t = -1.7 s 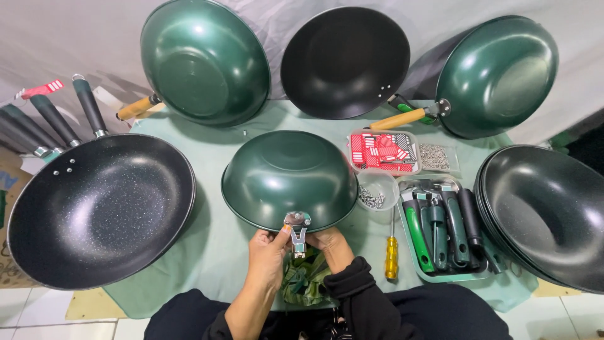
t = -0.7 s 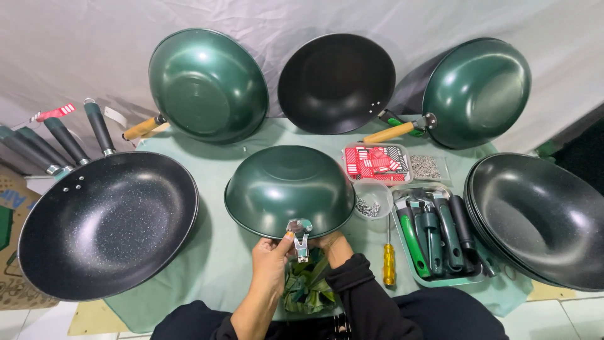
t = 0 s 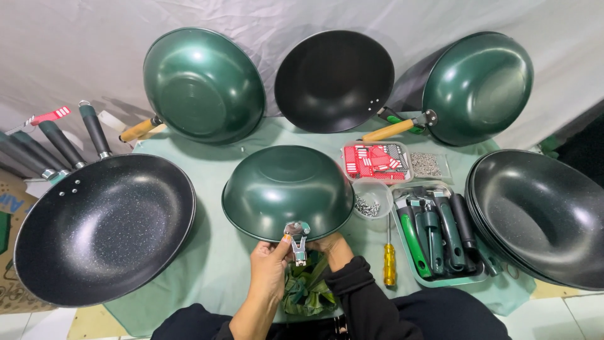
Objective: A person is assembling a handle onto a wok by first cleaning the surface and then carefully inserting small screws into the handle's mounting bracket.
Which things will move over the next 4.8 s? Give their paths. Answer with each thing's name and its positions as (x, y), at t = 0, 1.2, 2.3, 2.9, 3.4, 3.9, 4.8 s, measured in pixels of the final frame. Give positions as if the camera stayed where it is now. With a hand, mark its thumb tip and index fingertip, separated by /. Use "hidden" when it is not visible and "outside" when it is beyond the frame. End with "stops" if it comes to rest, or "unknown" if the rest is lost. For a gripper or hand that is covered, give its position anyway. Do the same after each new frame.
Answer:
right hand: (300, 237)/(301, 224) (302, 234)/(301, 220) (297, 228)/(300, 219) (298, 220)/(302, 217) (290, 235)/(295, 226) (303, 252)/(305, 243) (326, 292)/(322, 282)

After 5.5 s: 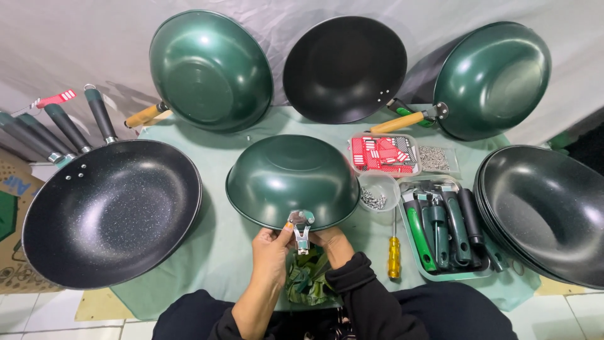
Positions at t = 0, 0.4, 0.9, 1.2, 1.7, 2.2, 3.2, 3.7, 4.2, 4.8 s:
metal handle bracket: (302, 229) (300, 230) (296, 231) (296, 232) (298, 232) (299, 231) (304, 240) stops
right hand: (336, 302)/(330, 293) (272, 257)/(270, 249) (300, 260)/(299, 253) (374, 217)/(369, 224) (368, 193)/(368, 192) (372, 190)/(371, 191) (292, 226)/(290, 228) (295, 222)/(298, 224) (293, 217)/(298, 222) (294, 217)/(300, 222)

